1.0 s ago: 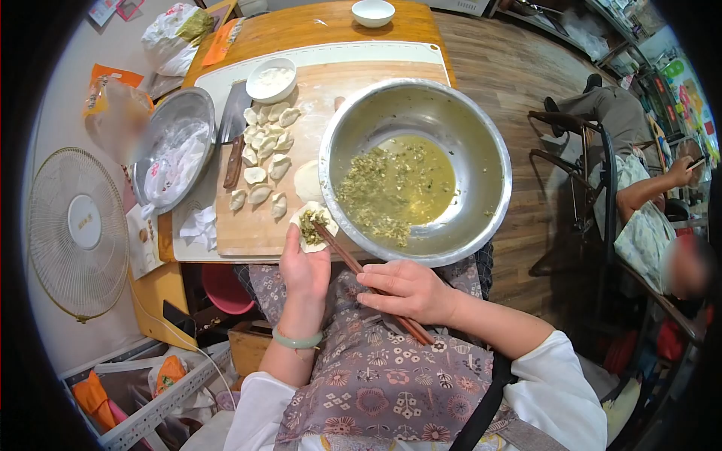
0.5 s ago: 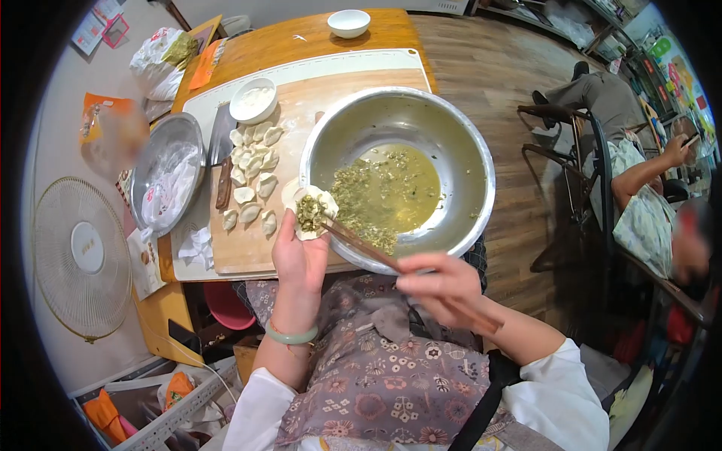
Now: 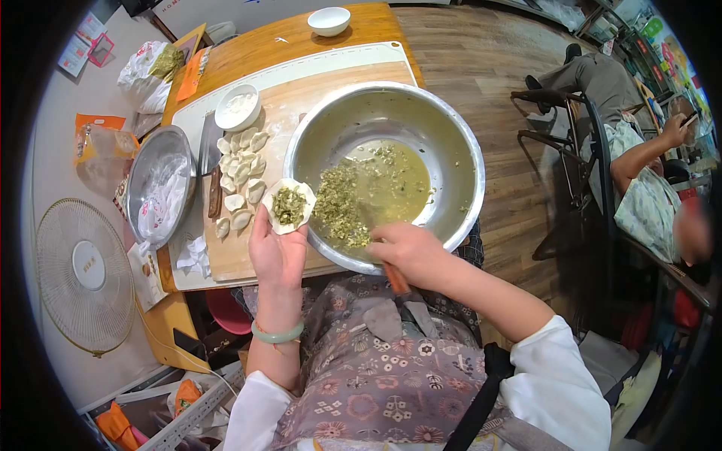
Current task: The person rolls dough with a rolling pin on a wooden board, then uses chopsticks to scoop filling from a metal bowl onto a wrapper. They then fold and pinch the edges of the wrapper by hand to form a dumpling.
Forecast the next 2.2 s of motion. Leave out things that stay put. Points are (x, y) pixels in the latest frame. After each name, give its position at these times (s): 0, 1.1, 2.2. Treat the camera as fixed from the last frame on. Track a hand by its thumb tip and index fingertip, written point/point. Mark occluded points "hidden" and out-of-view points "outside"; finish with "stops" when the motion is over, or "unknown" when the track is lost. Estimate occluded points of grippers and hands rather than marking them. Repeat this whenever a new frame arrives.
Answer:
dumpling wrapper with green filling: (289, 205) (368, 209) (360, 227)
pair of brown wooden chopsticks: (381, 250) (388, 235) (388, 235)
left hand: (259, 206)/(277, 184) (363, 245)/(369, 232) (354, 241)/(345, 220)
right hand: (388, 257)/(374, 250) (407, 187)/(364, 182) (352, 248)/(347, 211)

